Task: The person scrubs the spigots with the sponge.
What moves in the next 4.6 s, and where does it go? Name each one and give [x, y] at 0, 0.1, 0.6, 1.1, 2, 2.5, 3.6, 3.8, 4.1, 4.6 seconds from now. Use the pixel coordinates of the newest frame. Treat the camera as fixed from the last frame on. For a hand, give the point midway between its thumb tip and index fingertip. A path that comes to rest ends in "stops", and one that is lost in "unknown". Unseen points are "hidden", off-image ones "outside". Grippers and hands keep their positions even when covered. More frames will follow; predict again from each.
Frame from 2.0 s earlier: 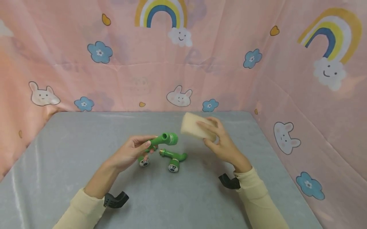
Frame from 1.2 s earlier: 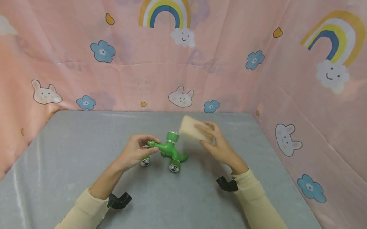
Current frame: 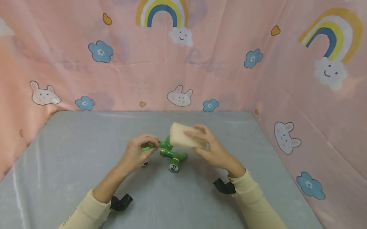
green spigot: [163, 145] [164, 144] [161, 148] [164, 144] [153, 138] [151, 138] [156, 137] [158, 138] [161, 144] [163, 145]
cream sponge: [187, 137] [191, 137] [182, 139] [193, 132] [190, 134] [174, 138] [186, 140] [186, 130] [180, 131] [183, 131]
left hand: [164, 148] [164, 148] [166, 149] [164, 145] [155, 129] [154, 128] [164, 138] [165, 140] [168, 142] [162, 148]
right hand: [195, 139] [200, 139] [192, 140] [202, 134] [198, 135] [184, 143] [194, 141] [195, 136] [190, 137] [194, 136]

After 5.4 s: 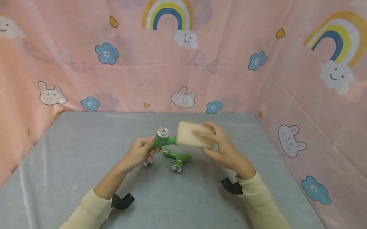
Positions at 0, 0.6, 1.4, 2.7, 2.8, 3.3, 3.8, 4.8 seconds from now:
cream sponge: [194, 135] [191, 141] [192, 139] [188, 135] [187, 135] [199, 127] [192, 133] [191, 132]
left hand: [163, 147] [167, 154] [165, 152] [161, 146] [161, 146] [163, 150] [163, 149] [163, 146]
right hand: [202, 140] [200, 144] [200, 142] [200, 138] [198, 139] [207, 132] [200, 135] [202, 135]

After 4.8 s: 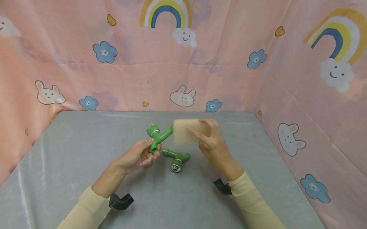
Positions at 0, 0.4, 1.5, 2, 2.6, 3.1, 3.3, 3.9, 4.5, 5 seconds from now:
green spigot: [158, 137] [158, 136] [167, 150] [172, 159] [163, 149] [156, 142] [153, 139] [142, 132] [131, 131] [127, 132]
cream sponge: [190, 131] [187, 132] [198, 140] [183, 145] [195, 138] [196, 134] [197, 132] [199, 131] [201, 131] [203, 133]
left hand: [162, 145] [160, 144] [170, 152] [173, 155] [165, 148] [156, 142] [153, 140] [143, 134] [133, 133] [127, 134]
right hand: [202, 134] [200, 135] [206, 140] [193, 145] [204, 140] [204, 137] [204, 136] [206, 134] [208, 133] [210, 134]

